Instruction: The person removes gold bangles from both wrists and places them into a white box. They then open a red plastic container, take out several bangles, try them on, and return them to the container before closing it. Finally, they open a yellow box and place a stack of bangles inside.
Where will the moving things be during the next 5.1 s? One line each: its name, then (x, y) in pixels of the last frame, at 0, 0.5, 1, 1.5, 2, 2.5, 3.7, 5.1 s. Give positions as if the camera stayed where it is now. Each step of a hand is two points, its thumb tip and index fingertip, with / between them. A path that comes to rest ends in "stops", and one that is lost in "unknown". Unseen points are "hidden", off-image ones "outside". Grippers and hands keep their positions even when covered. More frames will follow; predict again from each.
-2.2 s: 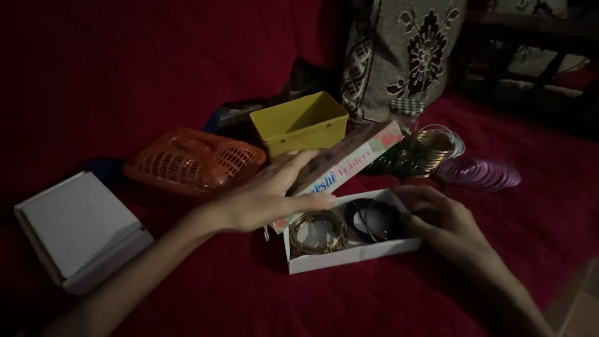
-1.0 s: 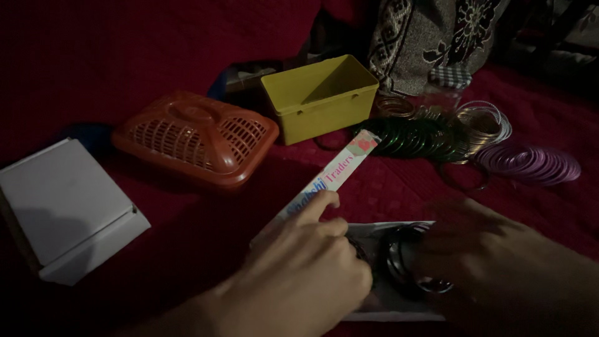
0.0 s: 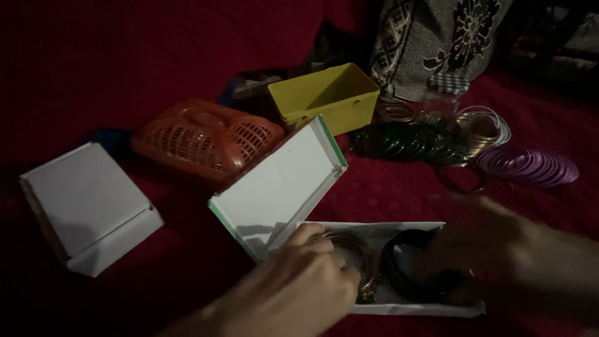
Shakshi Traders printed box lid: (278, 189) (283, 189) (336, 170) (397, 225) (403, 255) (392, 269) (379, 265) outside
white cardboard box tray: (386, 270) (386, 270) (386, 270) (386, 270) (386, 270) (395, 316) (371, 313) (27, 246)
left hand: (333, 286)/(325, 287) (260, 214)/(241, 170) (272, 206)/(286, 172) (315, 246)/(351, 217) (322, 282)/(346, 255) outside/(341, 275) (297, 237)/(288, 228) outside
right hand: (458, 303)/(423, 280) (345, 156)/(338, 118) (409, 153)/(401, 112) (485, 228)/(478, 196) (488, 282)/(489, 221) (485, 305)/(462, 261) (439, 329)/(447, 226) (42, 206)/(93, 199)

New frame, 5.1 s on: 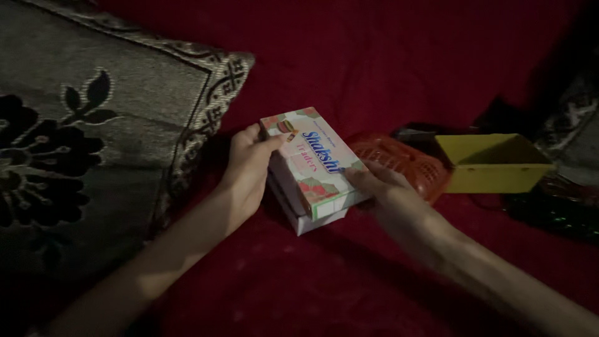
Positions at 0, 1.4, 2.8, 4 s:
Shakshi Traders printed box lid: (314, 159) (304, 170) (324, 170) (324, 170)
red perforated plastic lid: (404, 165) (404, 165) (540, 266) (566, 261)
red plastic container base: (416, 194) (416, 194) (529, 299) (558, 299)
left hand: (283, 133)/(285, 125) (281, 146)/(264, 139) (573, 238)/(495, 194) (494, 270)/(573, 210)
right hand: (352, 165)/(347, 172) (326, 184)/(341, 160) (580, 321)/(557, 217) outside

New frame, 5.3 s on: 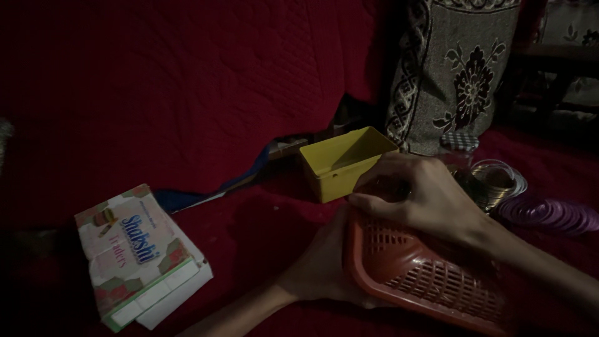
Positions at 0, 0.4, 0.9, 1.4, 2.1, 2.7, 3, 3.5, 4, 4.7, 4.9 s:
red perforated plastic lid: (426, 267) (440, 258) (504, 225) (528, 155) (262, 224) stops
red plastic container base: (402, 281) (373, 249) (412, 259) (420, 260) (421, 259) (403, 228) (407, 230) (414, 246) stops
ornate gold and red bangles: hidden hidden (449, 270) (449, 270) (449, 270) (423, 236) (421, 232) (424, 209) (456, 184) (482, 168) (481, 172)
left hand: (387, 309)/(372, 193) (391, 299)/(375, 196) (382, 304)/(358, 191) (383, 312)/(376, 206) (382, 303)/(380, 227) (389, 266)/(347, 186) (406, 280)/(358, 180) (415, 201)/(410, 203) (416, 154)/(432, 166) (440, 185)/(444, 152) (428, 186)/(437, 147)
right hand: (362, 202)/(363, 187) (379, 183)/(374, 175) (504, 109)/(489, 134) (563, 33)/(527, 60) (326, 233)/(318, 225) (428, 212)/(418, 205) (441, 214)/(428, 202) (437, 193)/(438, 171) (467, 184)/(463, 150) (517, 156)/(488, 153) (521, 154)/(489, 151)

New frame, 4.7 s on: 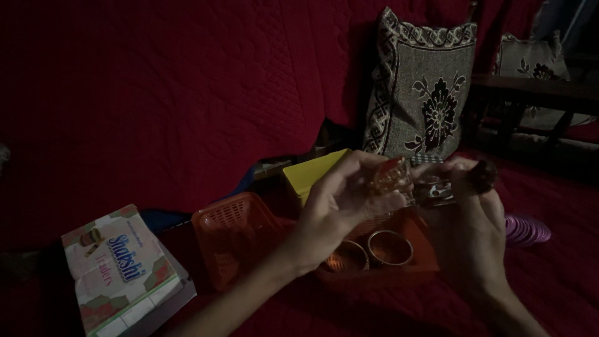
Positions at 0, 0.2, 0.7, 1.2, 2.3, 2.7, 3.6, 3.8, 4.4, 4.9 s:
ornate gold and red bangles: (421, 183) (420, 185) (396, 186) (413, 204) (402, 180) (419, 184) (374, 216) (373, 199) (376, 192) (365, 194)
left hand: (391, 197)/(396, 170) (384, 199)/(391, 165) (395, 217)/(390, 190) (396, 189)/(430, 206) (380, 193)/(406, 172) (393, 186)/(396, 160) (387, 145)/(357, 101) (395, 147)/(382, 125) (399, 130)/(393, 127) (407, 142)/(396, 150)
right hand: (457, 172)/(435, 169) (458, 171)/(434, 168) (412, 196)/(399, 177) (415, 188)/(402, 160) (408, 205)/(402, 190) (444, 209)/(431, 207) (400, 233)/(397, 234) (400, 221)/(399, 223) (403, 213)/(383, 209) (391, 217)/(373, 212)

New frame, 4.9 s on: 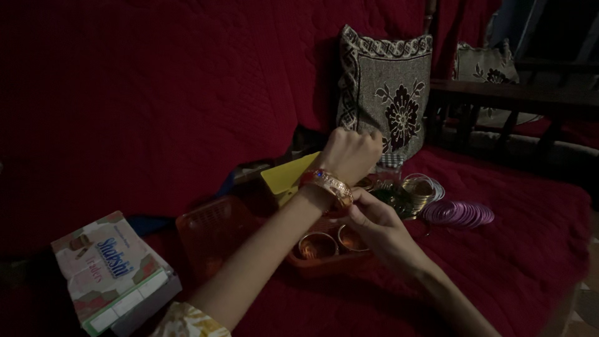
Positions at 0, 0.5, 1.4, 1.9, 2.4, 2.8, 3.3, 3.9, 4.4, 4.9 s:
ornate gold and red bangles: (328, 188) (318, 178) (352, 187) (315, 177) (330, 190) (356, 176) (360, 170) (336, 190) (335, 185) (346, 187)
left hand: (369, 141)/(360, 148) (380, 170)/(361, 164) (448, 175)/(441, 181) (408, 141)/(408, 154) (430, 169)/(429, 180) (429, 162)/(430, 171) (425, 163)/(442, 164) (401, 148)/(417, 145) (376, 139)/(390, 138) (380, 133)/(396, 129)
right hand: (352, 207)/(337, 204) (347, 215)/(343, 207) (364, 231)/(345, 183) (371, 227)/(347, 181) (334, 216)/(321, 196) (365, 188)/(341, 188) (367, 185)/(336, 185) (342, 212)/(330, 196) (338, 211)/(353, 193) (354, 214)/(359, 202)

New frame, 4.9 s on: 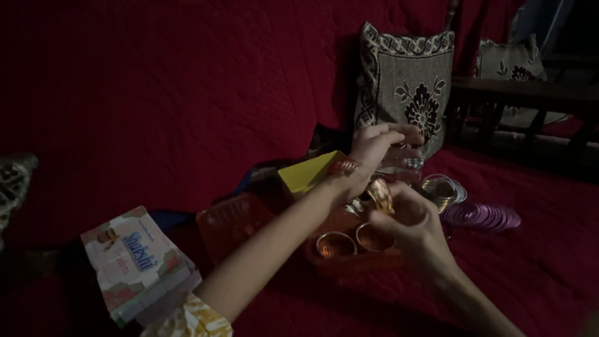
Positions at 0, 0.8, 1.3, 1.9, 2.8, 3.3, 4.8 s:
ornate gold and red bangles: (363, 187) (361, 171) (369, 172) (372, 179) (364, 142) (375, 179) (438, 251)
left hand: (398, 135)/(414, 131) (440, 117)/(465, 112) (443, 131)/(495, 128) (493, 141)/(474, 197) (438, 128)/(463, 165) (365, 160)/(368, 161) (354, 250)/(360, 232)
right hand: (371, 215)/(376, 203) (388, 197)/(388, 190) (380, 187)/(385, 181) (378, 189)/(384, 178) (381, 191)/(389, 170) (389, 200)/(378, 171) (433, 238)/(417, 226)

